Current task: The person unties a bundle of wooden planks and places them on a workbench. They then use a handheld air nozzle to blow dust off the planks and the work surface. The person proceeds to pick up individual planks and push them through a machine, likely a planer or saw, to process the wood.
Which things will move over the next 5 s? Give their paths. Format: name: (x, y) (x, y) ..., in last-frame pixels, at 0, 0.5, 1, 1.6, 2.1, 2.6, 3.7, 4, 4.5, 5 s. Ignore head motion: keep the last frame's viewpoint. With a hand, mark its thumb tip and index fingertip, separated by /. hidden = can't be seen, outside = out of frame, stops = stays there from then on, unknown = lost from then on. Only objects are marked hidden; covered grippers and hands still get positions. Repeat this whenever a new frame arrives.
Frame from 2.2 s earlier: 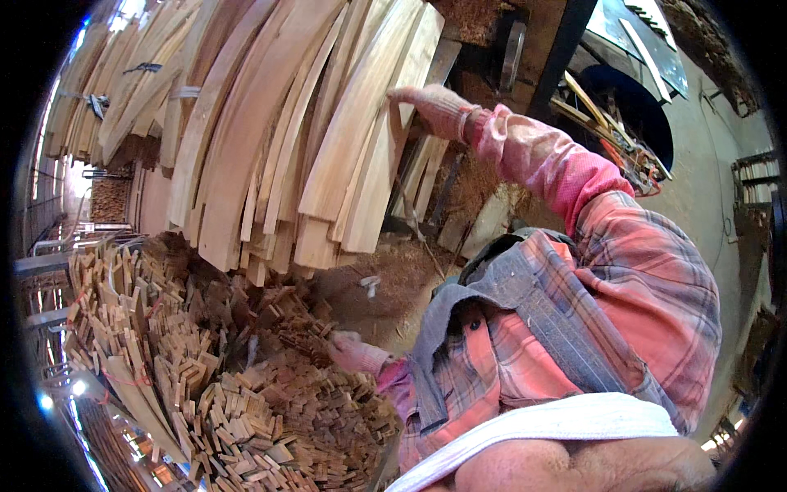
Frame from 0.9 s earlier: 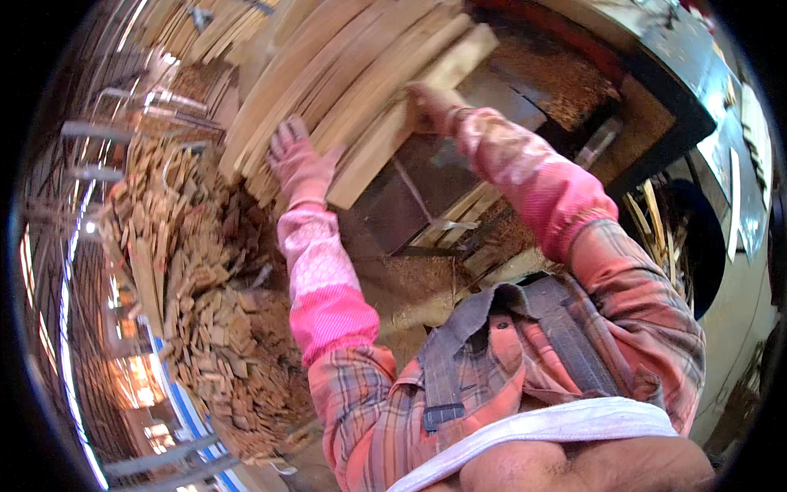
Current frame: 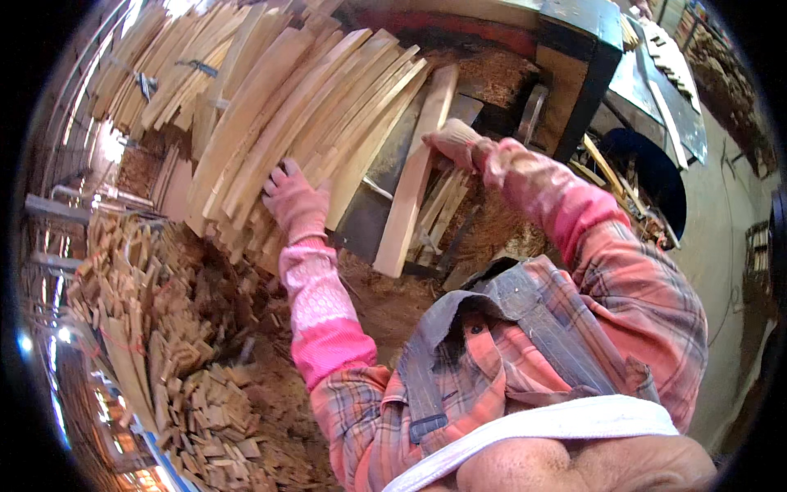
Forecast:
stack of pale wooden planks: (301, 135) (299, 200) stops
yellow air gun with orange hose: hidden hidden hidden hidden hidden hidden hidden hidden outside (448, 407)
pale wooden plank: (416, 170) (409, 147) (438, 96) (450, 79) hidden hidden hidden hidden hidden hidden
left hand: (324, 181)/(286, 161) (394, 235)/(368, 215) (428, 157)/(411, 149) (384, 240)/(369, 238) (459, 420)/(456, 422) outside unknown
right hand: (424, 139)/(431, 147) (422, 121)/(434, 117) (448, 94)/(454, 92) (451, 161)/(448, 155) (465, 332)/(458, 328) (441, 470)/(435, 463) outside outside outside (428, 396)/(445, 376)

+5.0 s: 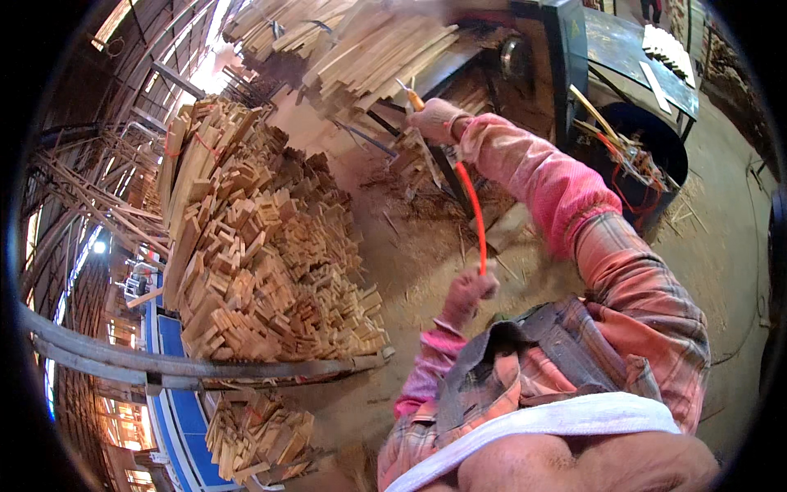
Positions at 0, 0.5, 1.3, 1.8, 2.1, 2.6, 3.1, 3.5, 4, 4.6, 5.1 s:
yellow air gun with orange hose: (416, 101) (332, 41) (487, 54) (457, 45) (398, 53) (359, 21) (295, 77) (300, 73) (273, 129) (262, 221) (196, 323)
left hand: (490, 272)/(494, 266) (443, 259)/(441, 252) (450, 249)/(449, 249) (451, 250)/(450, 252) (450, 242)/(448, 244) (438, 208)/(434, 207) (456, 215)/(450, 216) (457, 228)/(453, 232) (446, 256)/(442, 258) (415, 343)/(411, 343) (387, 345)/(381, 336)
right hand: (410, 117)/(425, 125) (337, 55)/(350, 57) (498, 75)/(505, 77) (456, 68)/(465, 68) (406, 68)/(413, 66) (358, 45)/(363, 43) (302, 101)/(311, 100) (270, 118)/(261, 120) (286, 152)/(297, 147) (273, 236)/(291, 229) (215, 329)/(230, 312)

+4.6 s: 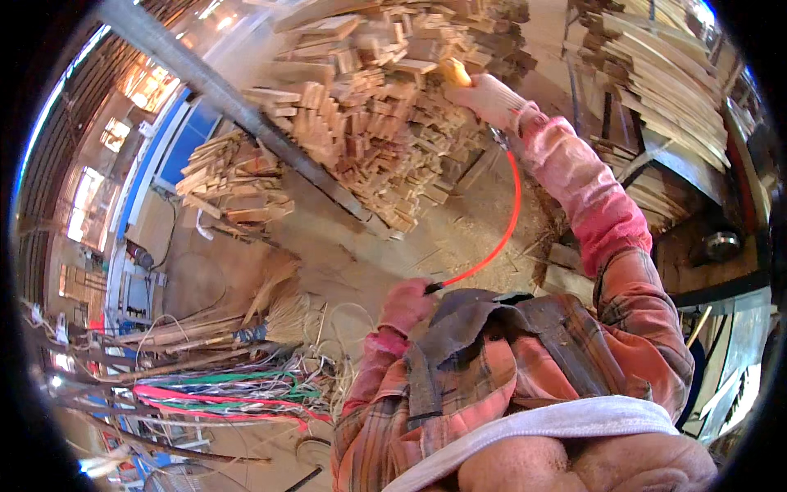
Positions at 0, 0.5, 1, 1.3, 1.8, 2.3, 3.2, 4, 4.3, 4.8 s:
yellow air gun with orange hose: (457, 74) (296, 84) (272, 90) (259, 91) (264, 81) (258, 86) stops
pale wooden plank: hidden hidden hidden hidden hidden hidden (683, 133) (689, 174) (692, 178) (708, 178)
left hand: (431, 292)/(429, 286) (419, 284)/(423, 268) (342, 196)/(344, 186) (269, 142)/(273, 140) (277, 108)/(273, 119) (376, 109)/(363, 101) (599, 92)/(588, 91) (634, 156)/(628, 154) (652, 175)/(648, 168) (685, 188)/(675, 180)
right hand: (446, 91)/(465, 103) (293, 108)/(325, 105) (270, 120)/(285, 117) (285, 141)/(297, 138) (544, 280)/(548, 283) (576, 307)/(580, 312) (706, 183)/(703, 186) (724, 204)/(724, 207) (696, 191)/(699, 180) (715, 189)/(718, 186)

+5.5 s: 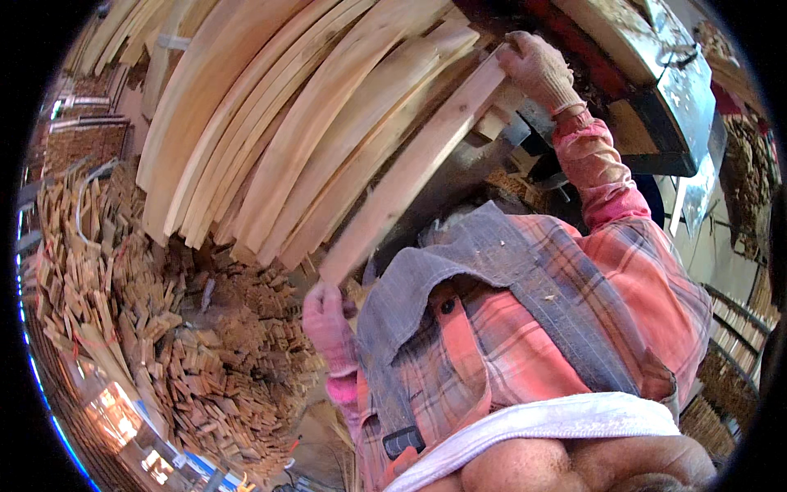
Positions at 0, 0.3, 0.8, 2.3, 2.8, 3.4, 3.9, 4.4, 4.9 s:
pale wooden plank: (416, 166) (424, 165) (465, 119) (546, 67) hidden hidden hidden hidden hidden
pale wooden plank: hidden hidden hidden (552, 208) (504, 127) (562, 94) (562, 94) (562, 94) hidden
pale wooden plank: hidden hidden hidden hidden (378, 137) (450, 118) (460, 120) (477, 105) (501, 97)
pale wooden plank: hidden hidden hidden hidden hidden hidden hidden (399, 131) (465, 148)
left hand: (330, 285)/(331, 280) (362, 283)/(358, 275) (433, 216)/(429, 202) (408, 201)/(405, 179) (293, 236)/(250, 201) (410, 225)/(369, 194) (422, 208)/(377, 175) (337, 204)/(289, 172) (418, 214)/(378, 187)
right hand: (502, 51)/(512, 37) (484, 53)/(490, 45) (471, 96)/(473, 73) (422, 170)/(417, 148) (446, 100)/(453, 91) (452, 142)/(448, 126) (447, 193)/(438, 180) (454, 109)/(453, 99) (502, 92)/(501, 84)

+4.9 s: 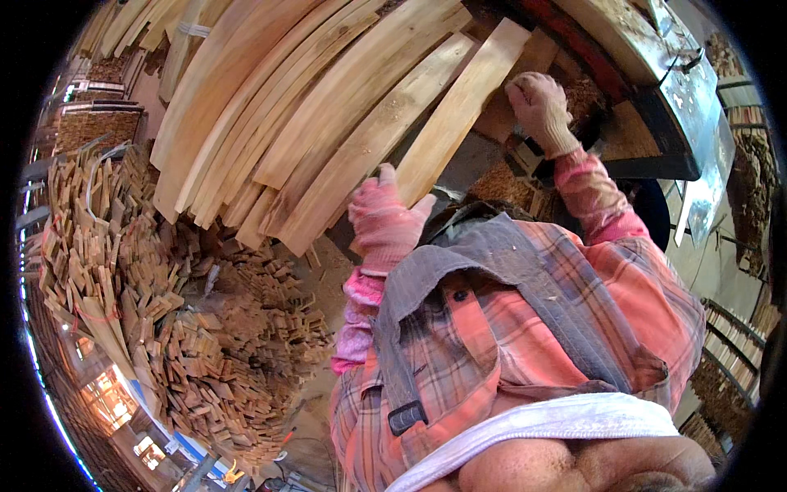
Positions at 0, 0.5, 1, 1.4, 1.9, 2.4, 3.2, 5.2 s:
pale wooden plank: (510, 96) (550, 70) (550, 70) hidden hidden hidden hidden hidden
pale wooden plank: (461, 113) (521, 119) (488, 106) (538, 88) (538, 88) (538, 88) hidden hidden
pale wooden plank: (375, 141) (375, 141) (380, 109) (391, 66) (459, 137) (480, 116) (524, 92) hidden
pale wooden plank: hidden hidden hidden (414, 116) (414, 116) (404, 117) (465, 118) (498, 75)
pale wooden plank: hidden hidden hidden hidden hidden hidden (387, 134) (454, 105)
left hand: (425, 204)/(388, 176) (396, 194)/(364, 156) (340, 193)/(309, 147) (359, 170)/(323, 125) (433, 211)/(403, 171) (340, 211)/(320, 176) (402, 184)/(400, 173) (413, 142)/(410, 131)
right hand: (512, 91)/(511, 84) (418, 151)/(421, 149) (468, 86)/(477, 80) (405, 180)/(406, 165) (438, 171)/(425, 148) (475, 87)/(479, 81) (425, 214)/(416, 203) (397, 248)/(406, 240)

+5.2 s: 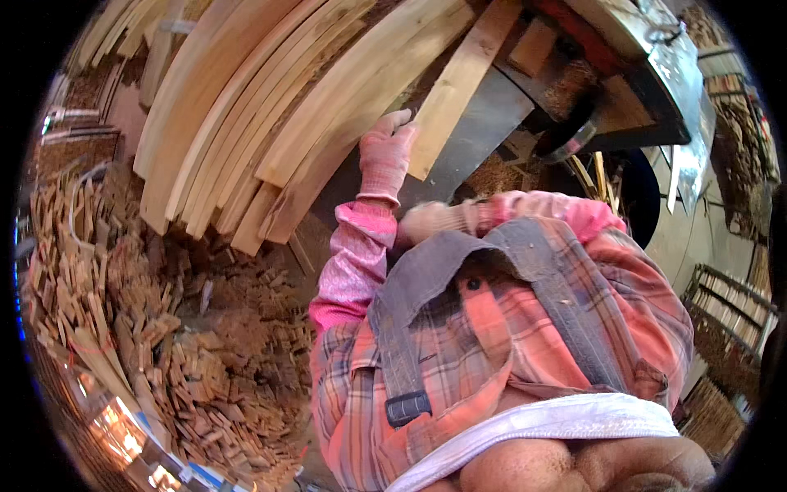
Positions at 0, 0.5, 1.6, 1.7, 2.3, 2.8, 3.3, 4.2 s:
pale wooden plank: (460, 86) (523, 56) (523, 56) (523, 56) hidden hidden hidden hidden
pale wooden plank: (326, 166) (336, 153) (459, 112) (463, 106) (558, 64) (558, 64) (558, 64) hidden
pale wooden plank: (350, 84) (350, 84) (350, 84) (350, 84) (434, 98) (477, 73) (504, 49) hidden
pale wooden plank: hidden hidden (313, 138) (313, 138) (313, 138) (337, 115) (414, 118) (497, 61)
left hand: (420, 125)/(415, 114) (363, 190)/(345, 165) (393, 236)/(383, 234) (379, 203)/(363, 195) (401, 180)/(392, 168) (246, 220)/(234, 219) (359, 219)/(363, 215) (255, 191)/(211, 151)
right hand: (409, 237)/(416, 228) (392, 266)/(394, 255) (417, 120)/(425, 109) (435, 102)/(446, 95) (458, 71)/(460, 61) (457, 50)/(465, 48) (430, 69)/(427, 61) (487, 28)/(493, 23)

